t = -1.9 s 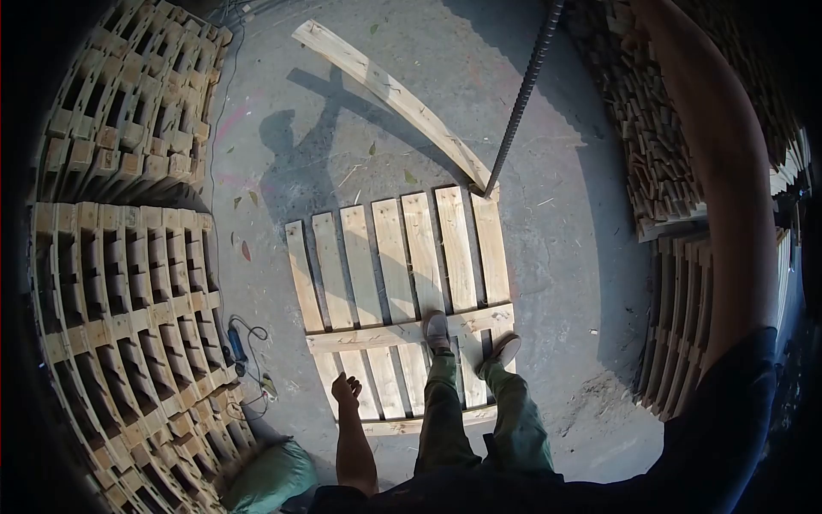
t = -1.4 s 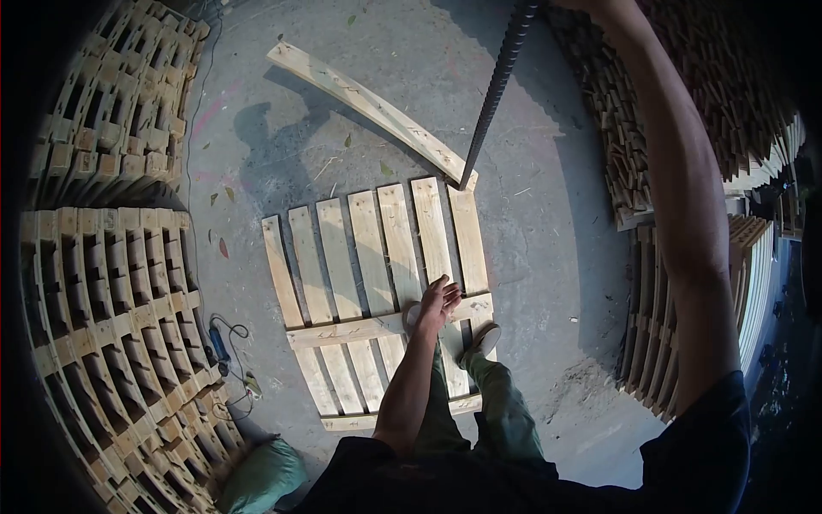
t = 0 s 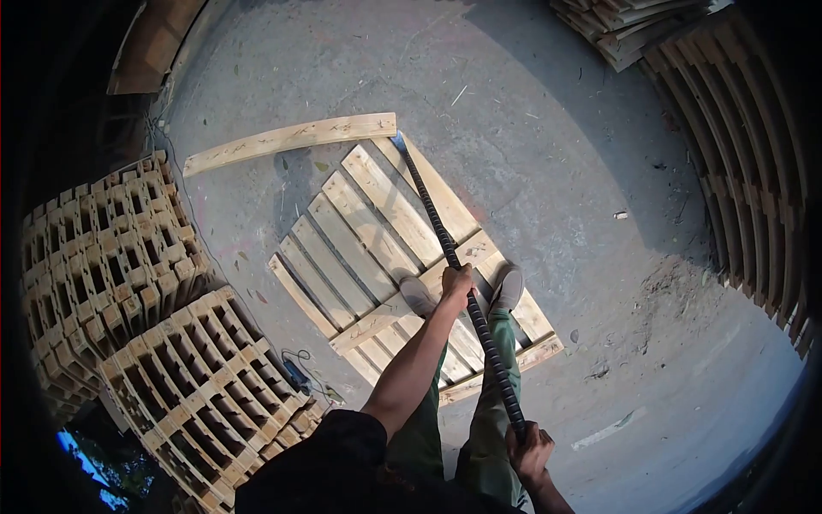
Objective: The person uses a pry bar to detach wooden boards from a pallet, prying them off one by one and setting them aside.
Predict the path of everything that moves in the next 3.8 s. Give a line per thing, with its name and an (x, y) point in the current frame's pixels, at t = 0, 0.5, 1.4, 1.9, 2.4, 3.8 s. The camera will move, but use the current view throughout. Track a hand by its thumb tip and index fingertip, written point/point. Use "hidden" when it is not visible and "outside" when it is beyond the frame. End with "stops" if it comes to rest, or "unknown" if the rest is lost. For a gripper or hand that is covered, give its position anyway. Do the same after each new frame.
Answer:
long ribbed steel pry bar: (464, 283) (480, 277) (421, 271) (462, 258) (458, 262) (105, 218)
wooden board with nails: (288, 137) (333, 146) (312, 141) (321, 147) (322, 146) (300, 131)
left hand: (471, 263)/(470, 272) (491, 272)/(483, 277) (439, 269)/(427, 267) (479, 264)/(470, 268) (478, 275)/(474, 275) unknown
right hand: (515, 428)/(526, 428) (536, 406)/(549, 408) (447, 446)/(449, 446) (518, 404)/(529, 406) (509, 396)/(518, 398) unknown

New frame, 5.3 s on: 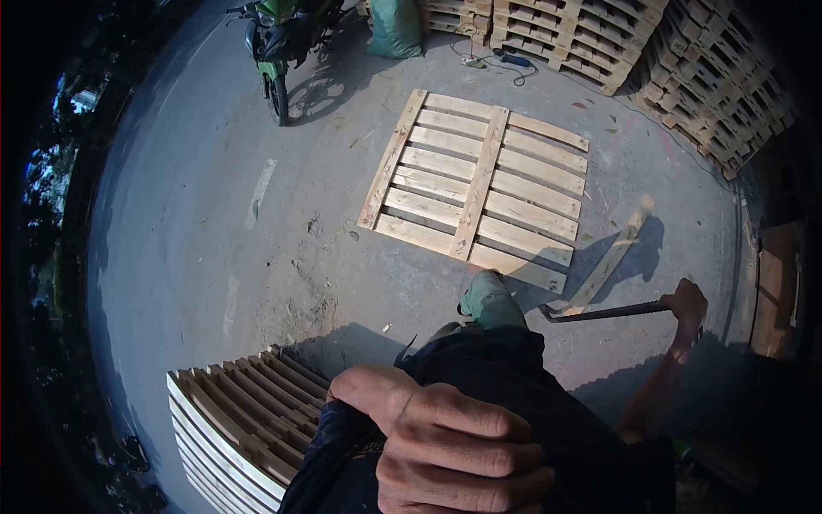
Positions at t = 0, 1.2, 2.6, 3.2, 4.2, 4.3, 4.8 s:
long ribbed steel pry bar: (610, 312) (575, 261) (498, 110) (469, 53) (390, 121) (390, 130) (418, 169)
left hand: outside/(553, 505) (345, 217)/(347, 220) (453, 40)/(453, 43) (509, 35)/(506, 36) (441, 134)/(443, 136) (428, 147)/(431, 150) (441, 197)/(439, 191)
right hand: (664, 294)/(679, 294) (637, 292)/(649, 298) (480, 99)/(482, 108) (440, 42)/(438, 47) (361, 85)/(359, 96) (357, 94)/(355, 106) (361, 117)/(360, 132)

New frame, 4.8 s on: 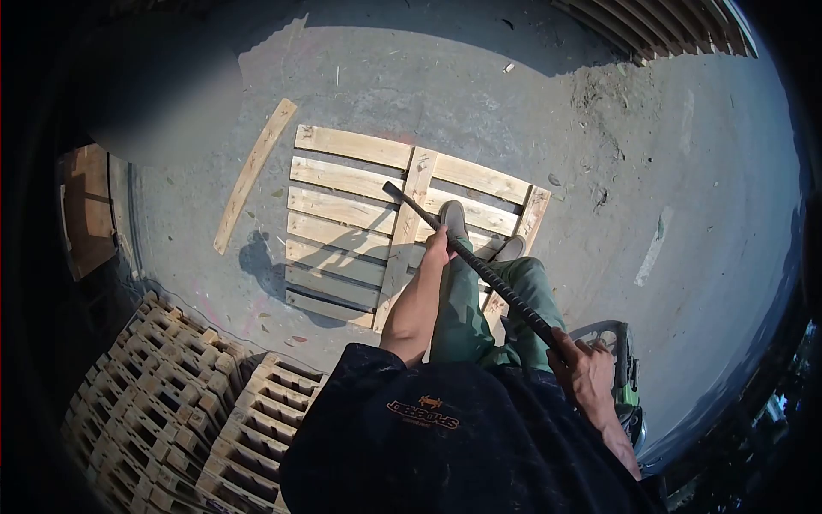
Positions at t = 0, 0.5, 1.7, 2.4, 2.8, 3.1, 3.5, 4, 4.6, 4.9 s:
long ribbed steel pry bar: (473, 262) (502, 254) (569, 218) (551, 219) (552, 210) (579, 229) (578, 231) (579, 228) (582, 233) (575, 237)
left hand: (444, 223)/(446, 231) (456, 216)/(459, 222) (531, 189)/(533, 195) (532, 196)/(535, 202) (567, 207)/(563, 214) (561, 208)/(562, 214) (557, 210)/(557, 215) (561, 208)/(559, 212) (564, 211)/(556, 216) (558, 213)/(550, 217)
right hand: (556, 357)/(561, 331) (593, 326)/(594, 303) (665, 279)/(666, 265) (655, 290)/(653, 277) (667, 276)/(665, 264) (666, 284)/(666, 269) (670, 291)/(669, 276) (662, 281)/(663, 268) (660, 285)/(664, 276) (655, 293)/(658, 283)

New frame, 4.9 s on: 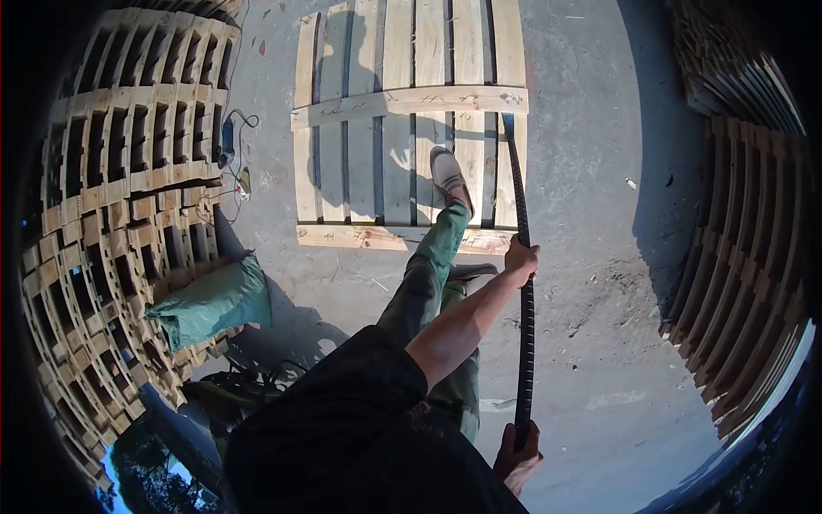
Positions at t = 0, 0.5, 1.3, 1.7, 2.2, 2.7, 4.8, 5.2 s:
long ribbed steel pry bar: (528, 276) (528, 265) (531, 267) (545, 262) hidden hidden (702, 441) (648, 308)
left hand: (537, 250)/(524, 243) (540, 243)/(524, 233) (538, 237)/(533, 237) (547, 208)/(534, 210) outside unknown
right hand: (510, 429)/(523, 425) (518, 425)/(532, 419) (512, 428)/(531, 423) (537, 449)/(554, 442) unknown

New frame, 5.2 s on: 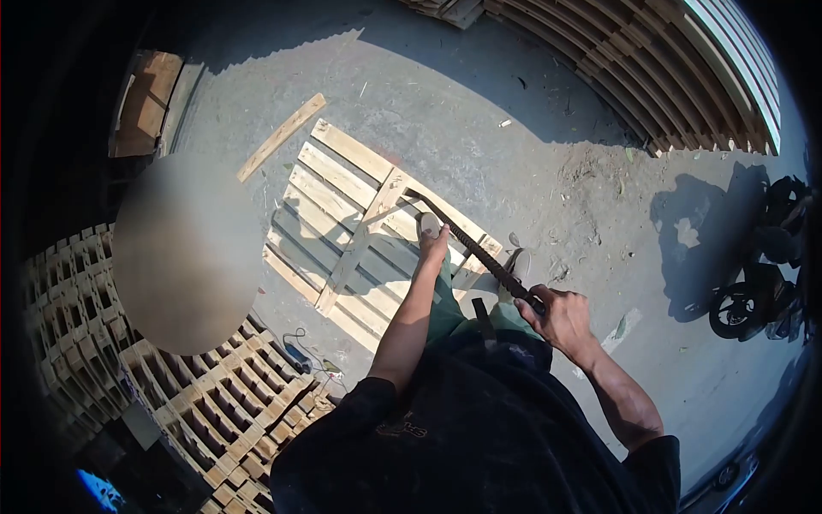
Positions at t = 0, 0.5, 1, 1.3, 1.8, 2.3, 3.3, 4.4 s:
long ribbed steel pry bar: (473, 245) (484, 263) (483, 259) (487, 262) (478, 251) (458, 246) (469, 245) (324, 174)
left hand: (446, 224)/(433, 228) (480, 248)/(480, 255) (477, 246)/(474, 250) (484, 253)/(479, 258) (466, 230)/(465, 234) (457, 227)/(456, 231) (458, 215)/(460, 220) (365, 165)/(378, 165)
right hand: (525, 303)/(538, 296) (534, 347)/(547, 351) (538, 344)/(549, 346) (550, 349)/(560, 351) (533, 337)/(546, 337) (523, 335)/(533, 334) (517, 310)/(530, 306) (232, 166)/(229, 147)

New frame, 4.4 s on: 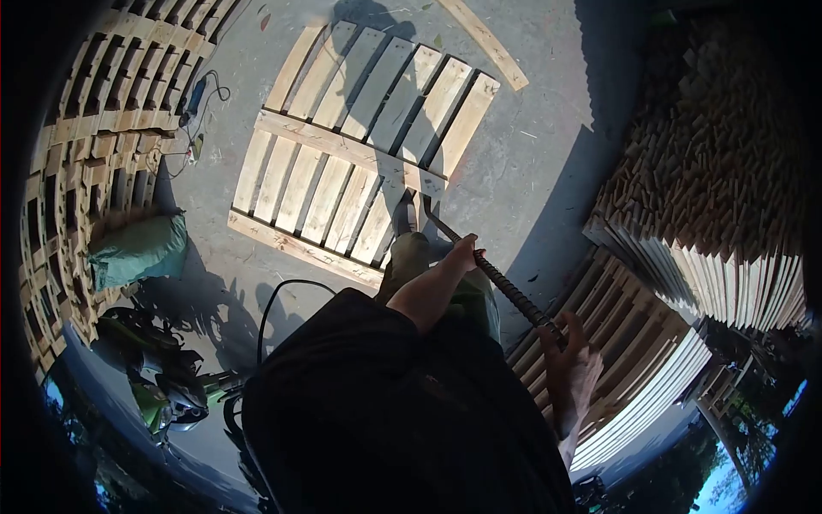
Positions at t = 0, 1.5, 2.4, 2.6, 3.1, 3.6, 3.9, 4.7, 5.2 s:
long ribbed steel pry bar: (485, 265) (520, 189) (507, 153) (515, 102) (494, 82) (485, 82) (484, 74) (440, 106) (371, 170)
partly dismantled wooden pallet: (349, 150) (349, 150) (349, 150) (349, 150) (353, 127) (351, 139) (342, 123) (347, 144) (347, 144)
left hand: (474, 233)/(472, 241) (482, 192)/(482, 193) (477, 149)/(484, 152) (487, 112)/(494, 113) (476, 94)/(484, 95) (468, 92)/(476, 101) (468, 100)/(475, 107) (348, 133)/(347, 115) unknown
right hand: (551, 329)/(572, 314) (612, 175)/(620, 155) (635, 127)/(641, 110) (617, 61)/(617, 44) (563, 6)/(558, 2) (528, 1)/outside outside (578, 41)/(575, 32) (414, 116)/(427, 121)

